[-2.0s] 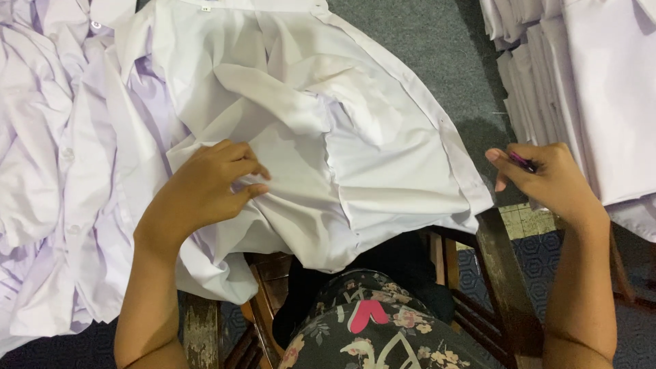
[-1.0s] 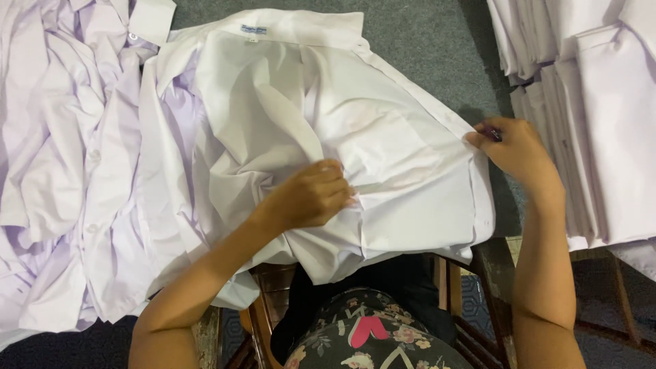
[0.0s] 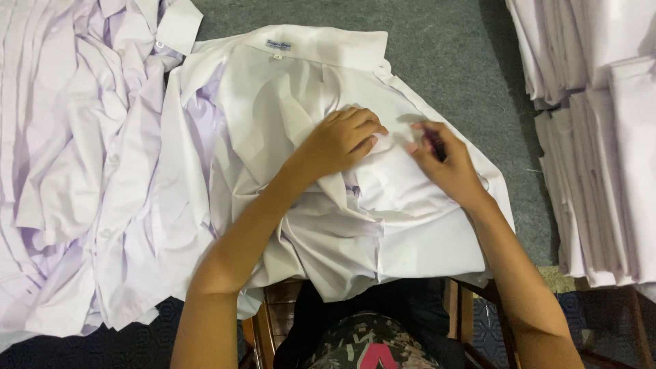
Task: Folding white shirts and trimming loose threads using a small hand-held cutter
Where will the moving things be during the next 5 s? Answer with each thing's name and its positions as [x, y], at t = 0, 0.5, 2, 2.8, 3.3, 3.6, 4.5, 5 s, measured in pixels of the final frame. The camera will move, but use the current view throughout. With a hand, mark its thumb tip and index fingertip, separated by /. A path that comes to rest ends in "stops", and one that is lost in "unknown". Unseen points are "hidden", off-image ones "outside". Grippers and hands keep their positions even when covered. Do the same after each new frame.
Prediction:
pink and black thread snips: [434, 142] [438, 128] [426, 133] [419, 136] [418, 137] [425, 135] [408, 131] [411, 136]
left hand: [376, 141]/[379, 134] [367, 129]/[369, 123] [386, 127]/[388, 126] [382, 121]/[380, 119] [382, 121]/[379, 120] [381, 121]/[380, 119] [378, 117]/[371, 112] [379, 118]/[380, 117]
right hand: [408, 149]/[414, 127] [423, 130]/[428, 109] [419, 132]/[419, 115] [398, 135]/[407, 125] [397, 135]/[405, 127] [404, 130]/[411, 121] [394, 139]/[400, 114] [395, 137]/[405, 121]

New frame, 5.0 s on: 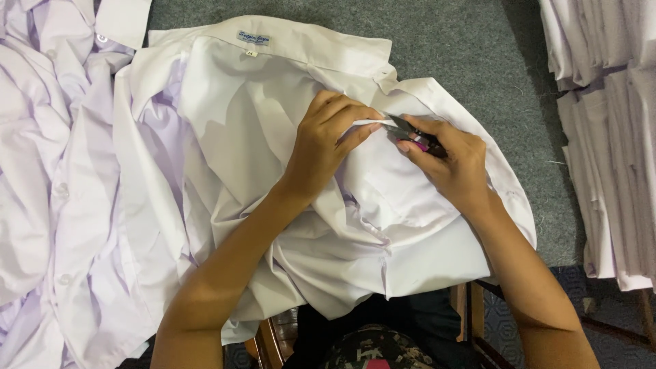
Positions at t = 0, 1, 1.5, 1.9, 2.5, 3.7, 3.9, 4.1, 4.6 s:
white collared shirt: [303, 180] [303, 180] [301, 191] [308, 197] [338, 202] [347, 216] [344, 216] [342, 209] [346, 216]
pink and black thread snips: [416, 137] [438, 137] [518, 90] [492, 123] [568, 102] [622, 106] [628, 113] [609, 134] [612, 154]
left hand: [377, 121]/[378, 118] [376, 121]/[378, 118] [384, 141]/[368, 147] [370, 71]/[416, 54] [361, 56]/[386, 48] [431, 105]/[429, 95] [434, 89]/[434, 93] [426, 127]/[507, 77] [506, 146]/[499, 155]
right hand: [396, 140]/[408, 120] [408, 131]/[415, 117] [481, 92]/[483, 85] [456, 139]/[459, 133] [523, 114]/[532, 120] [578, 103]/[573, 105] [580, 111]/[579, 121] [563, 134]/[561, 133] [571, 145]/[572, 135]

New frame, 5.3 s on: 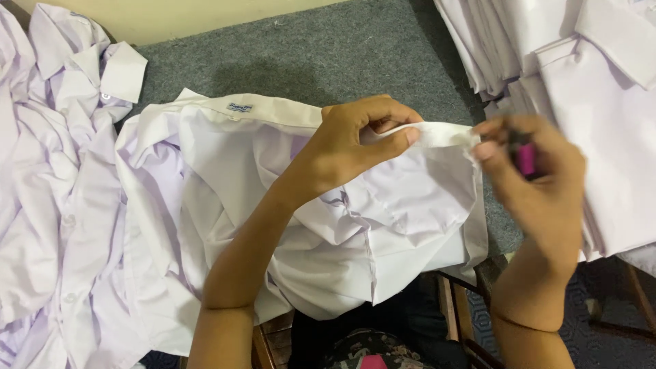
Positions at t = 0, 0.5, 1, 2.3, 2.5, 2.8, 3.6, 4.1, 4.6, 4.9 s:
pink and black thread snips: [522, 154] [468, 151] [471, 157] [482, 134] [484, 129] [535, 142] [462, 186] stops
left hand: [415, 135]/[423, 135] [413, 143]/[423, 139] [334, 92]/[351, 99] [423, 158]/[419, 159] [431, 156]/[432, 140] [435, 143]/[434, 132] [428, 141]/[428, 137] stops
right hand: [478, 150]/[478, 137] [426, 151]/[437, 128] [429, 172]/[431, 151] [443, 140]/[445, 146] [445, 131]/[448, 138] [546, 117]/[505, 162] [447, 151]/[441, 196] stops

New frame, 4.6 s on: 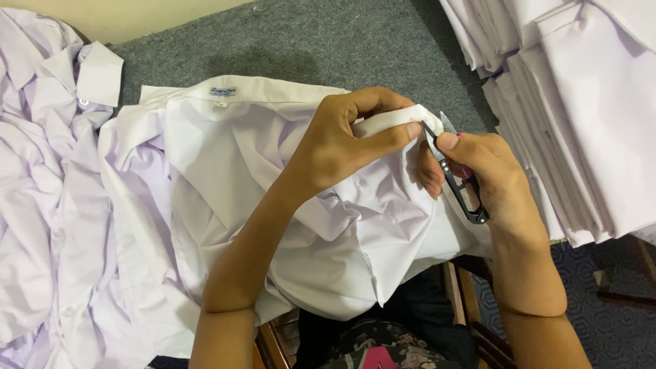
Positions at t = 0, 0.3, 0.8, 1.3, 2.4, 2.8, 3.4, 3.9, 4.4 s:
pink and black thread snips: [456, 172] [455, 173] [446, 170] [435, 169] [442, 149] [465, 140] [461, 150] [481, 144] [484, 143]
left hand: [417, 130]/[414, 123] [415, 129]/[413, 124] [407, 119]/[414, 125] [410, 113]/[410, 127] [410, 107]/[408, 113] [408, 114]/[411, 115] [409, 109]/[409, 122] [415, 125]/[411, 134] [418, 121]/[413, 128]
right hand: [440, 137]/[437, 187] [439, 136]/[436, 186] [432, 139]/[426, 186] [428, 147]/[419, 187] [451, 119]/[438, 151] [480, 108]/[459, 146] [442, 142]/[459, 100] [430, 123]/[439, 115] [437, 130]/[446, 117]

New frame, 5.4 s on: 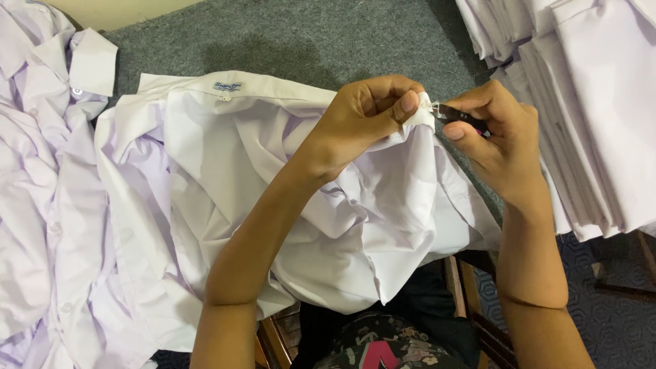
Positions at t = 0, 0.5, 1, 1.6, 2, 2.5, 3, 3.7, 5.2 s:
white collared shirt: [294, 205] [293, 206] [293, 204] [293, 205] [294, 206] [295, 204] [295, 196] [286, 199] [277, 180]
pink and black thread snips: [461, 118] [471, 117] [470, 118] [478, 118] [482, 107] [487, 113] [512, 72] [471, 135] [487, 185]
left hand: [417, 97]/[427, 105] [419, 101]/[430, 104] [424, 103]/[428, 116] [426, 105]/[423, 127] [424, 106]/[430, 118] [422, 108]/[431, 111] [387, 105]/[395, 106] [342, 82]/[336, 76] [418, 141]/[432, 138]
right hand: [448, 128]/[454, 113] [451, 124]/[459, 111] [454, 131]/[456, 108] [456, 124]/[462, 110] [487, 114]/[461, 79] [433, 107]/[446, 101] [475, 56]/[461, 62] [437, 133]/[428, 133] [446, 150]/[452, 141]

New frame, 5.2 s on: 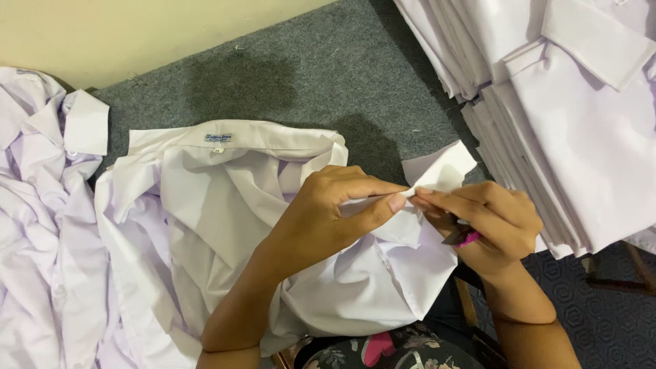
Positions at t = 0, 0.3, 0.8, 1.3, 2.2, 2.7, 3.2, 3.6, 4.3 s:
pink and black thread snips: [463, 234] [467, 210] [467, 196] [458, 200] [457, 199] [460, 198] [462, 198] [469, 195] [522, 177]
left hand: [398, 204]/[411, 195] [399, 202]/[410, 196] [395, 191]/[406, 191] [396, 191]/[408, 191] [397, 193]/[412, 196] [399, 193]/[412, 192] [400, 193]/[415, 194] [399, 194]/[413, 192] [397, 207]/[413, 209]
right hand: [425, 201]/[430, 193] [424, 198]/[434, 187] [448, 218]/[466, 179] [427, 211]/[448, 179] [428, 207]/[457, 189] [429, 200]/[455, 183] [429, 200]/[454, 182] [434, 204]/[481, 179] [476, 159]/[475, 162]

